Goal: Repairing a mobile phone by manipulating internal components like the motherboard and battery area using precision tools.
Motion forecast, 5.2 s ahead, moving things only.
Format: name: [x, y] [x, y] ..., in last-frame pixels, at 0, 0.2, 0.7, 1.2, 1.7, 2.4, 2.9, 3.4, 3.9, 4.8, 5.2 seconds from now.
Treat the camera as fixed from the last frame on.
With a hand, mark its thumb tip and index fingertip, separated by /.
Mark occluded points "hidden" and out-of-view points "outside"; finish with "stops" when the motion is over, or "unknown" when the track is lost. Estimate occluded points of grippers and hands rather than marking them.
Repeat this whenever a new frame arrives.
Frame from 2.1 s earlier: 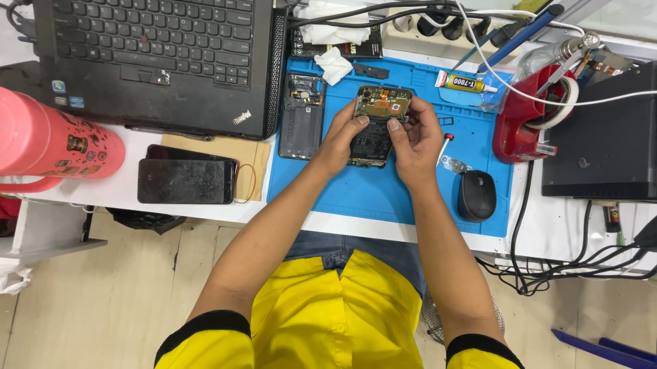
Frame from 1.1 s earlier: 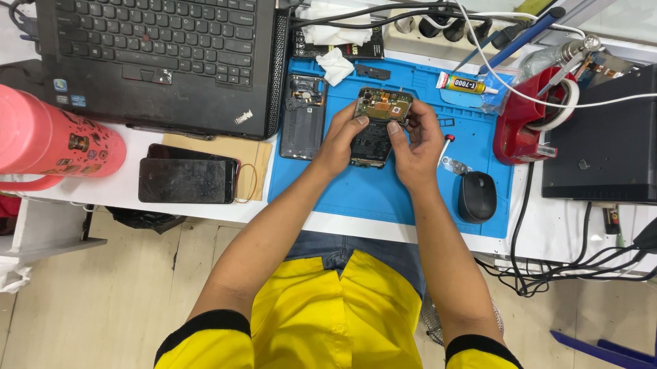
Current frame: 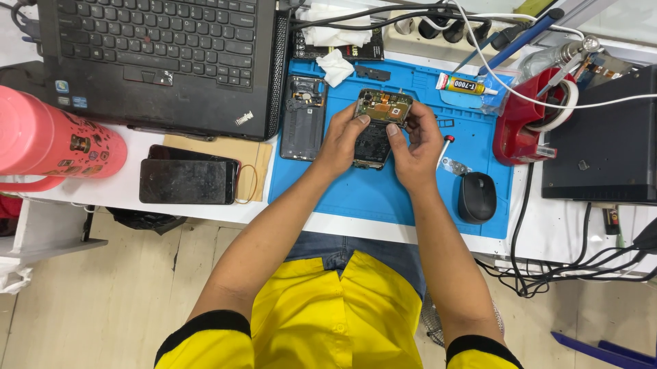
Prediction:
left hand: [369, 114]/[386, 96] [370, 114]/[384, 93] [370, 118]/[383, 94] [373, 114]/[384, 92] [368, 114]/[386, 96] [370, 119]/[390, 97] [371, 120]/[392, 98] [370, 118]/[390, 97] [365, 113]/[376, 89] [382, 126]/[382, 94] [378, 126]/[381, 95]
right hand: [394, 123]/[396, 103] [393, 121]/[397, 101] [393, 122]/[396, 101] [393, 121]/[396, 103] [391, 121]/[394, 104] [397, 121]/[394, 113] [397, 124]/[395, 122] [396, 124]/[392, 114] [391, 124]/[404, 114] [398, 122]/[411, 110] [397, 122]/[389, 111]

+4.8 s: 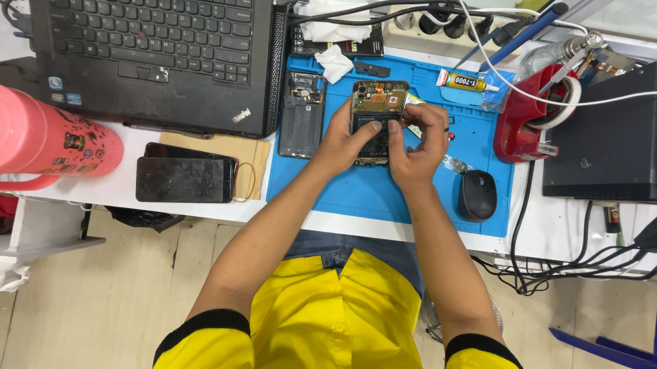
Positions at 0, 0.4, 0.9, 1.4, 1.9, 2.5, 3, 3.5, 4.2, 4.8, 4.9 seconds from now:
left hand: [382, 124]/[382, 92] [378, 124]/[381, 92] [381, 123]/[384, 97] [383, 124]/[387, 99] [386, 129]/[389, 101] [384, 127]/[390, 101] [386, 126]/[391, 100] [388, 128]/[381, 85] [385, 119]/[376, 86] [381, 109]/[374, 83] [377, 112]/[374, 85]
right hand: [398, 120]/[411, 107] [396, 120]/[389, 109] [397, 124]/[409, 99] [397, 123]/[410, 100] [407, 118]/[402, 110] [397, 119]/[398, 108] stops

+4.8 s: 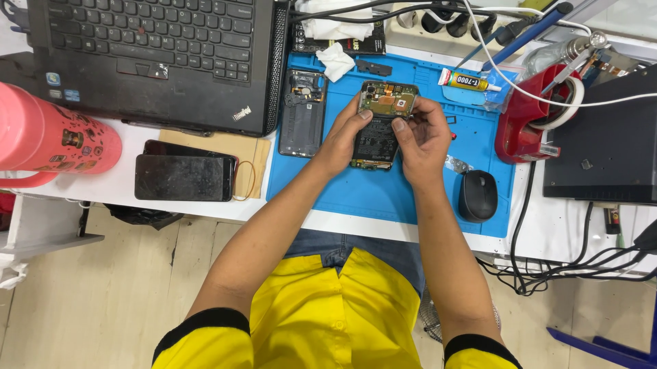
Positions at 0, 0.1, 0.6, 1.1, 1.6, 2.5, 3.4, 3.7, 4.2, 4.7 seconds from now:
left hand: [382, 108]/[375, 81] [378, 110]/[375, 83] [371, 115]/[377, 86] [373, 112]/[378, 83] [387, 116]/[378, 81] [387, 117]/[375, 79] [373, 112]/[375, 80] [384, 119]/[376, 82] [382, 114]/[371, 78] [385, 110]/[370, 75]
right hand: [397, 118]/[402, 102] [398, 118]/[402, 102] [399, 119]/[403, 104] [399, 126]/[407, 100] [398, 122]/[409, 100] [392, 130]/[437, 98] [402, 124]/[441, 89] [405, 144]/[444, 123] [409, 139]/[447, 117] [402, 129]/[426, 99]

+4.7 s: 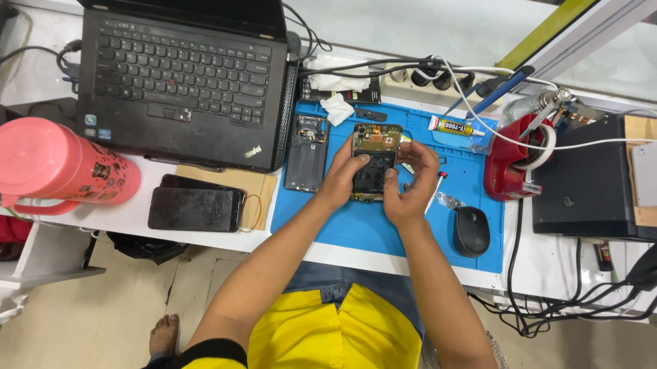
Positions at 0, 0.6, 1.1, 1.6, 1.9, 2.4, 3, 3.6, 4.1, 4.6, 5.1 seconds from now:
right hand: [396, 168]/[415, 143] [395, 167]/[413, 142] [393, 165]/[413, 140] [393, 159]/[402, 144] [390, 157]/[391, 149] [391, 158]/[398, 148] [392, 158]/[400, 148] [390, 157]/[398, 148] [386, 161]/[393, 150] [388, 160]/[399, 147] [393, 164]/[404, 145]

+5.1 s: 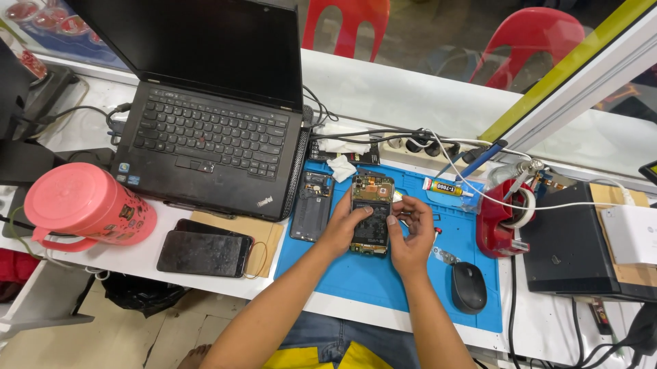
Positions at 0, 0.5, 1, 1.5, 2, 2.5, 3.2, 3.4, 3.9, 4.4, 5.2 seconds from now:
opened smartphone with exposed motherboard and battery: [371, 214] [373, 213] [374, 210] [374, 210] [363, 200] [371, 191] [382, 182] stops
left hand: [384, 207]/[364, 177] [384, 208]/[368, 176] [387, 207]/[370, 177] [384, 207]/[371, 176] [367, 203]/[358, 174] [368, 196]/[359, 173] [371, 224]/[360, 167] [372, 226]/[363, 168] stops
right hand: [395, 216]/[405, 200] [397, 217]/[410, 200] [390, 213]/[398, 200] [392, 212]/[389, 201] [398, 211]/[397, 200] [382, 226]/[383, 215] [388, 224]/[382, 217] [385, 222]/[379, 220] [388, 227]/[386, 229] [383, 227]/[377, 228] [386, 221]/[384, 226]

